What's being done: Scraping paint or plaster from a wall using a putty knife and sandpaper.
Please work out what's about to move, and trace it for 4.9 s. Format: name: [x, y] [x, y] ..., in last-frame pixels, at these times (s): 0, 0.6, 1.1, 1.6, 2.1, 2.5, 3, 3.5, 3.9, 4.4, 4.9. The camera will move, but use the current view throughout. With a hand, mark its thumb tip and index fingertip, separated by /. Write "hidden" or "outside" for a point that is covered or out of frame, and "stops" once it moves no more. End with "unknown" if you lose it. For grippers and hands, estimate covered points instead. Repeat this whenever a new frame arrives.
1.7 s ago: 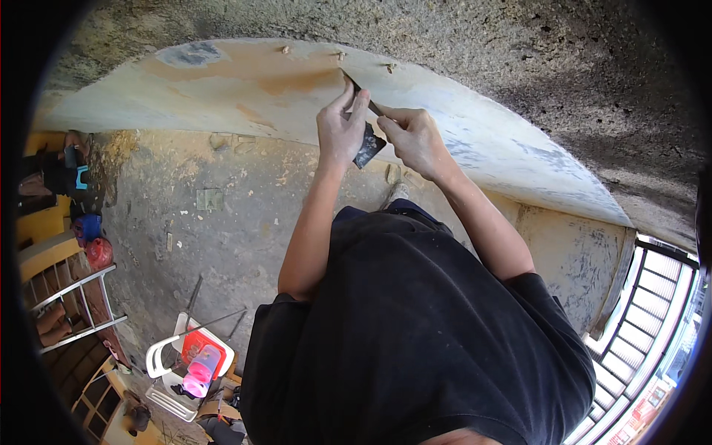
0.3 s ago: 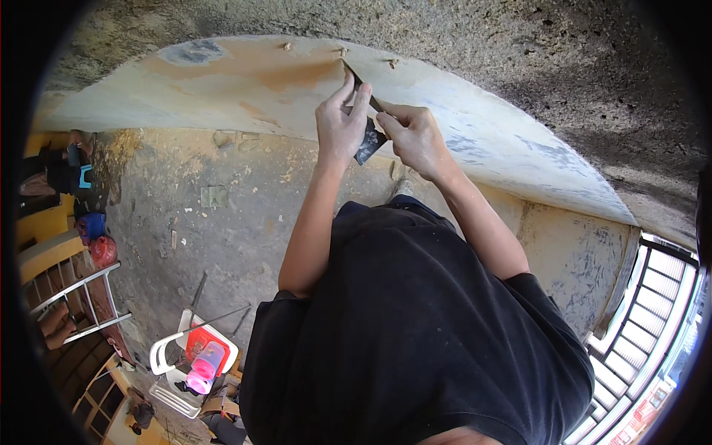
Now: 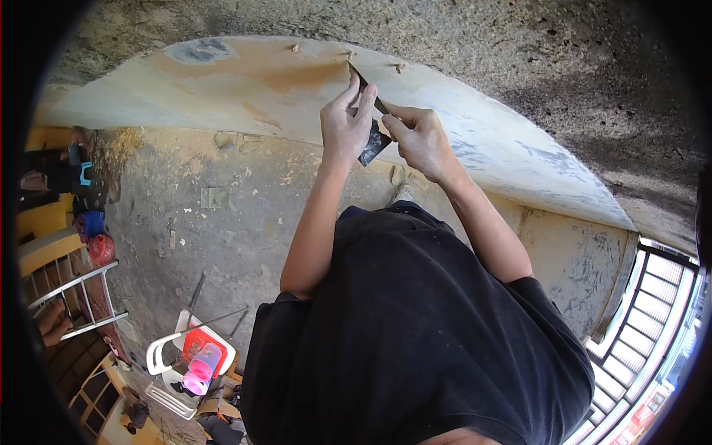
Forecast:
metal putty knife with wooden handle: [375, 99] [376, 96] [365, 90] [364, 92] [366, 94] [360, 95] [362, 90] [353, 86] [358, 90] [353, 92] [350, 89]
dark piece of sandpaper: [375, 145] [375, 143] [366, 135] [362, 133] [365, 143] [356, 142] [361, 146] [353, 139] [349, 118] [343, 119] hidden
left hand: [369, 85]/[351, 74] [377, 91]/[359, 78] [363, 80]/[343, 67] [365, 86]/[344, 71] [370, 90]/[350, 71] [362, 87]/[345, 66] [366, 92]/[349, 70] [364, 93]/[339, 68] [370, 96]/[350, 69] [363, 99]/[345, 70] [360, 102]/[347, 69]
right hand: [387, 116]/[379, 102] [390, 118]/[381, 111] [379, 110]/[370, 95] [375, 112]/[365, 103] [373, 119]/[368, 106] [369, 122]/[363, 111] [375, 113]/[367, 116] [363, 114]/[353, 108] [370, 117]/[359, 108] [363, 116]/[350, 111] [352, 113]/[352, 106]

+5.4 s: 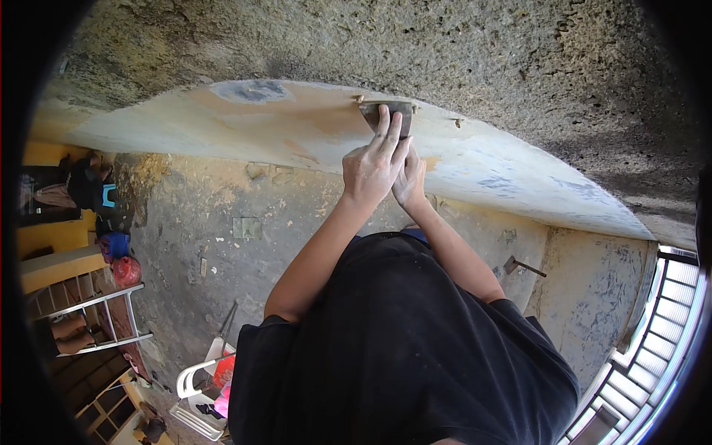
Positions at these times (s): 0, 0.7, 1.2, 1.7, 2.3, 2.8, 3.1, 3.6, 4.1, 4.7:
metal putty knife with wooden handle: [396, 128] [397, 126] [403, 154] [438, 151] [440, 152] [425, 147] [426, 148] [446, 146] [436, 145] [427, 148]
dark piece of sandpaper: hidden hidden hidden [426, 207] [436, 206] [430, 202] [430, 203] [448, 203] [438, 207] [431, 205]
left hand: [406, 144]/[395, 114] [405, 141]/[397, 111] [413, 162]/[394, 136] [450, 159]/[427, 137] [448, 154]/[437, 155] [436, 150]/[430, 148] [434, 149]/[431, 144] [455, 150]/[446, 147] [443, 146]/[434, 132] [428, 143]/[425, 140]
right hand: [387, 152]/[391, 143] [385, 151]/[386, 143] [412, 181]/[412, 167] [448, 172]/[443, 159] [455, 175]/[448, 160] [443, 170]/[435, 156] [445, 170]/[434, 157] [460, 168]/[452, 157] [450, 169]/[441, 152] [437, 164]/[430, 152]

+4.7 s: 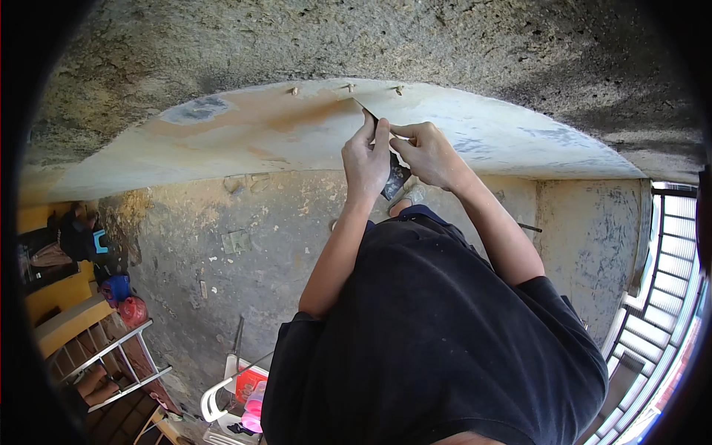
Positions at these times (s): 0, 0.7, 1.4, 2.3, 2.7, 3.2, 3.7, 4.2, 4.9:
metal putty knife with wooden handle: [378, 121] [366, 118] [366, 122] [361, 118] [356, 121] [358, 119] [358, 117] [358, 115] [366, 114]
dark piece of sandpaper: [395, 178] [384, 170] [386, 175] [381, 168] [378, 170] [380, 170] [379, 167] [381, 166] [389, 171]
left hand: [377, 116]/[377, 114] [369, 119]/[371, 118] [364, 116]/[370, 122] [365, 115]/[369, 125] [361, 117]/[366, 124] [363, 120]/[367, 130] [363, 114]/[366, 123] [360, 112]/[365, 116] [371, 112]/[375, 125]
right hand: [391, 136]/[384, 125] [380, 133]/[377, 136] [377, 131]/[374, 132] [376, 129]/[374, 132] [372, 133]/[372, 133] [376, 134]/[373, 140] [376, 129]/[371, 132] [373, 129]/[369, 129] [384, 129]/[376, 128]

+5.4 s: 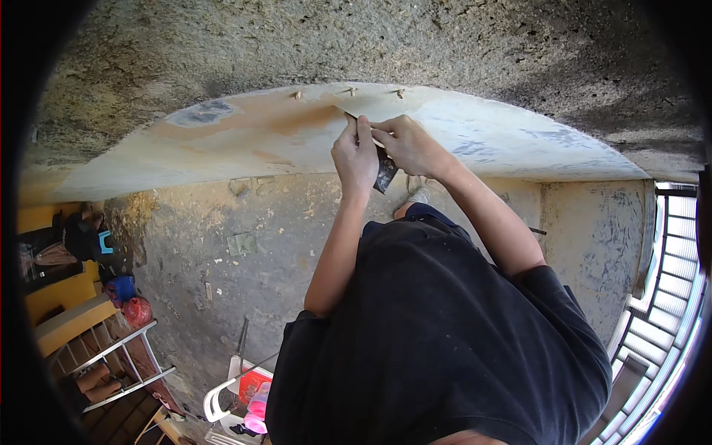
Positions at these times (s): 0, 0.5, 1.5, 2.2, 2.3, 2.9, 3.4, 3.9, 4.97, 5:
left hand: [367, 119]/[369, 125] [366, 117]/[370, 127] [364, 116]/[364, 118] [368, 114]/[371, 119] [363, 115]/[358, 112] [362, 113]/[362, 116] [360, 111]/[363, 119] [365, 114]/[367, 114] stops

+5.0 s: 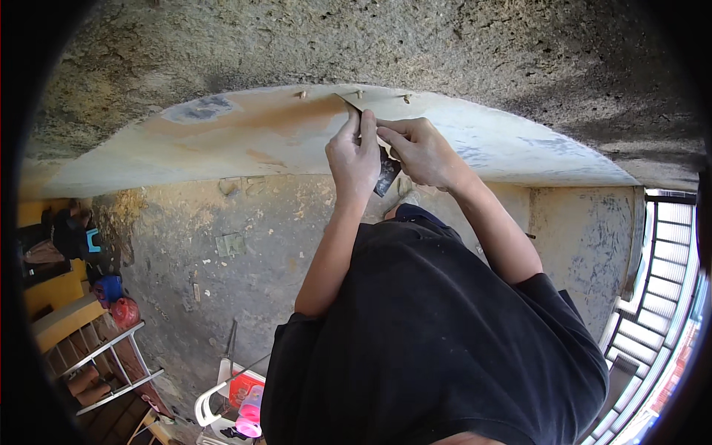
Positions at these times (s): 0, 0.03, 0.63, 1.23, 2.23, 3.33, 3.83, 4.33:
metal putty knife with wooden handle: [364, 113] [366, 115] [359, 119] [355, 126] [362, 179] [359, 167] [317, 161] [322, 148]
dark piece of sandpaper: [387, 174] [388, 175] [384, 175] [378, 177] [347, 215] [384, 195] [360, 220] [478, 152]
left hand: [370, 115]/[370, 117] [371, 116]/[371, 118] [363, 116]/[367, 127] [358, 122]/[363, 135] [349, 161]/[347, 177] [361, 164]/[365, 164] [317, 162]/[321, 161] [316, 152]/[308, 149]
right hand: [384, 134]/[373, 130] [385, 134]/[374, 128] [377, 132]/[373, 129] [371, 139]/[371, 149] [372, 186]/[371, 181] [389, 199]/[375, 198] [359, 216]/[350, 225] [474, 148]/[478, 146]

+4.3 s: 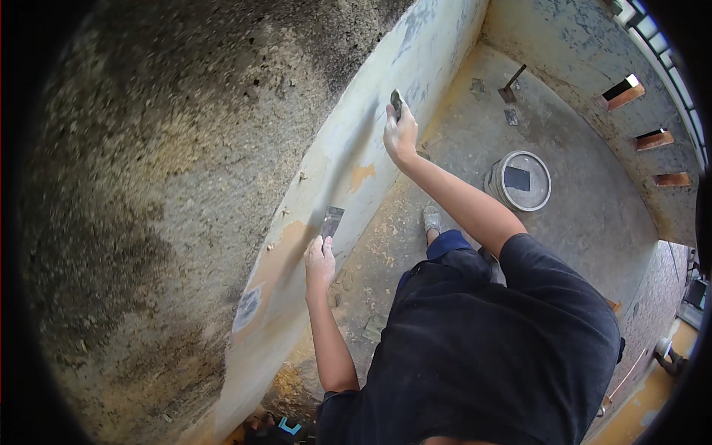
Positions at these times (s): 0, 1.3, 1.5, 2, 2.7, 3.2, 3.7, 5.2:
metal putty knife with wooden handle: [328, 231] [342, 234] [340, 233] [340, 228] [338, 232] [337, 229] [340, 232] [343, 232]
dark piece of sandpaper: [396, 103] [371, 113] [365, 114] [370, 111] [357, 128] [366, 116] stops
right hand: [390, 107]/[392, 100] [366, 125]/[374, 114] [359, 126]/[367, 116] [364, 125]/[372, 116] [353, 136]/[362, 124] [359, 133]/[365, 123] [361, 130]/[367, 122] [361, 127]/[365, 116]

